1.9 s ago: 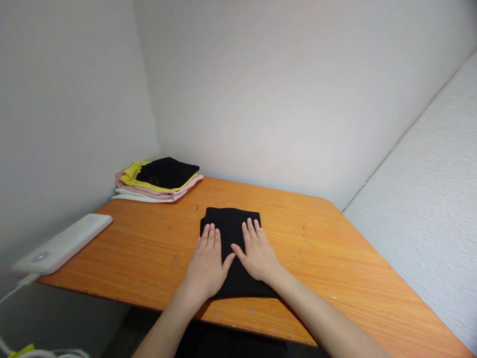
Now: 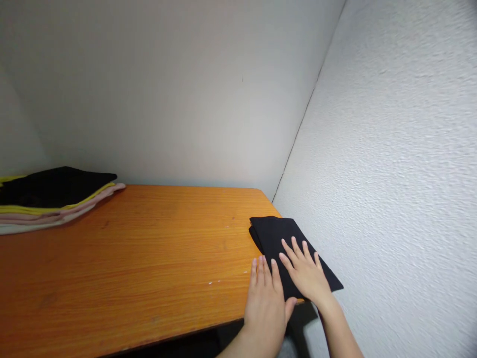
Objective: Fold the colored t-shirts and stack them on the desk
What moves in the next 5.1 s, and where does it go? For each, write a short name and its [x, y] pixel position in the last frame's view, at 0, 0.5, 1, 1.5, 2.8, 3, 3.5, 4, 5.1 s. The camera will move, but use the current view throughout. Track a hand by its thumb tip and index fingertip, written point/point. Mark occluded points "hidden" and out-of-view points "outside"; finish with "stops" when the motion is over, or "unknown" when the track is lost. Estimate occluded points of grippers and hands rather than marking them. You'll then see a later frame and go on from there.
black t-shirt with heart print: [56, 187] [56, 187] [56, 187] [51, 191] [174, 273] [174, 275] [141, 241] [168, 259] [170, 260]
left hand: [297, 298]/[275, 263] [284, 301]/[271, 268] [22, 307]/[38, 284] [45, 306]/[48, 284] [151, 300]/[146, 301] [154, 316]/[150, 316] unknown

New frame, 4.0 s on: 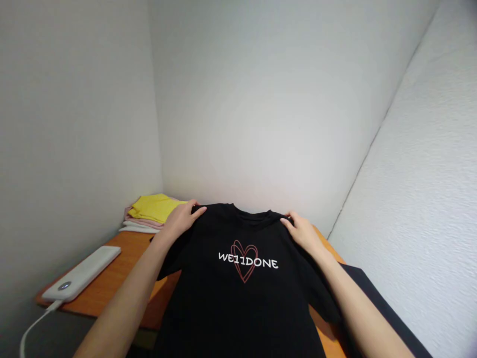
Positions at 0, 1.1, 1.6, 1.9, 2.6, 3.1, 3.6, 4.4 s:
black t-shirt with heart print: [244, 278] [234, 278] [236, 278] [233, 278] [232, 281] [211, 283] [212, 283] [216, 282]
left hand: [204, 209]/[201, 209] [223, 245]/[225, 234] [228, 261]/[227, 244] outside/[293, 338] [275, 320]/[277, 310] [170, 314]/[168, 320] [173, 322]/[175, 325] [173, 243]/[167, 242]
right hand: [285, 220]/[285, 219] [249, 249]/[259, 236] [244, 261]/[255, 247] [279, 238]/[282, 241] [270, 217]/[274, 223] [202, 222]/[205, 223] [204, 230]/[208, 231] [187, 264]/[202, 245]

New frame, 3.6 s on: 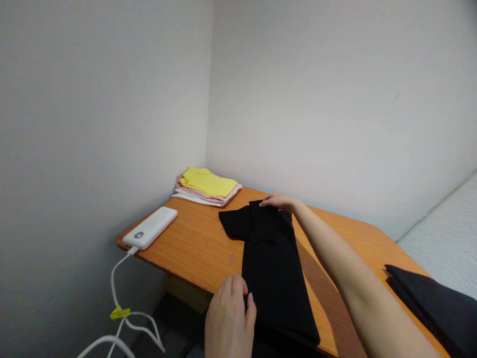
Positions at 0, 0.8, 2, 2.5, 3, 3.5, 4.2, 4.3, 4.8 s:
black t-shirt with heart print: [273, 264] [272, 263] [276, 260] [287, 266] [300, 280] [301, 303] [294, 279] [293, 279] [325, 301]
left hand: [246, 294]/[248, 299] [229, 214]/[221, 212] [253, 198]/[247, 200] [279, 241]/[277, 229] [272, 284]/[274, 256] [235, 319]/[270, 311] [260, 270]/[253, 270] [265, 263]/[254, 265] [295, 274]/[281, 277]
right hand: [259, 207]/[263, 209] [244, 238]/[254, 223] [244, 243]/[254, 228] outside/[244, 278] outside/[309, 300] outside/[320, 347] [318, 286]/[326, 300] [317, 284]/[331, 296] [346, 301]/[344, 311]

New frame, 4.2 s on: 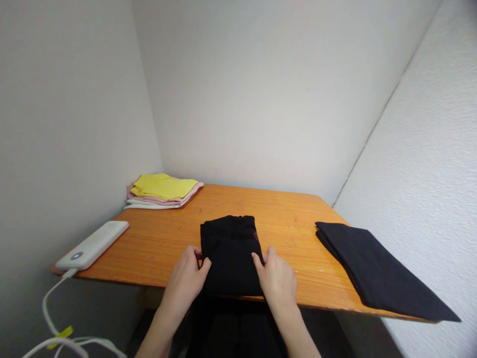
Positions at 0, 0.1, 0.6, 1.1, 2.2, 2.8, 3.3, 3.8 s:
black t-shirt with heart print: [231, 255] [231, 254] [251, 263] [404, 253] [342, 233] stops
yellow t-shirt: [163, 186] [163, 186] [163, 186] [163, 186] [163, 186] [171, 178] [219, 254] [187, 271]
left hand: [206, 256]/[201, 258] [211, 249]/[204, 253] [233, 250]/[225, 256] [362, 226]/[345, 221] [215, 196]/[210, 191] [188, 174]/[184, 174] [193, 255]/[187, 262] [240, 249]/[234, 241]
right hand: [258, 255]/[266, 264] [257, 253]/[269, 259] [274, 259]/[274, 268] [436, 247]/[458, 263] unknown

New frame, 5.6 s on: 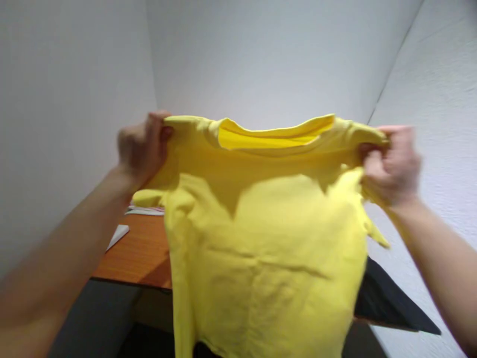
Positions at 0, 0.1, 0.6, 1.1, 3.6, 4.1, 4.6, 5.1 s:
yellow t-shirt: [267, 239] [278, 215] [264, 211] [264, 212] [260, 219] [253, 214] [269, 195] [254, 205]
left hand: [169, 131]/[162, 118] [199, 119]/[192, 110] [237, 175]/[229, 171] [234, 172]/[228, 167] unknown

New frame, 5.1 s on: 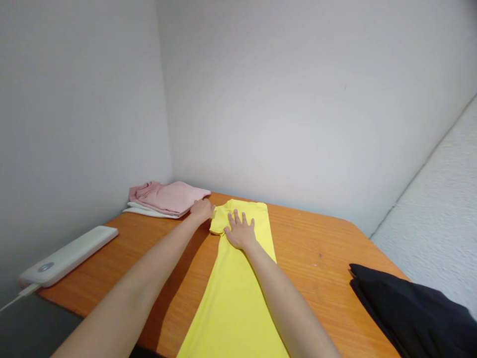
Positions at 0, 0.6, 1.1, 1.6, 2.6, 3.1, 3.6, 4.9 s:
yellow t-shirt: [238, 273] [241, 273] [249, 267] [246, 293] outside [238, 311] [281, 330] [460, 324]
left hand: [217, 207]/[211, 204] [222, 202]/[219, 202] [243, 228]/[244, 222] [247, 222]/[249, 213] outside [210, 270]/[207, 255] [266, 276]/[251, 262] [231, 213]/[227, 203]
right hand: [226, 227]/[230, 213] [224, 226]/[232, 213] [201, 266]/[219, 240] outside/[179, 339] outside [281, 289]/[293, 303] [334, 334]/[332, 317] [476, 325]/[438, 282]

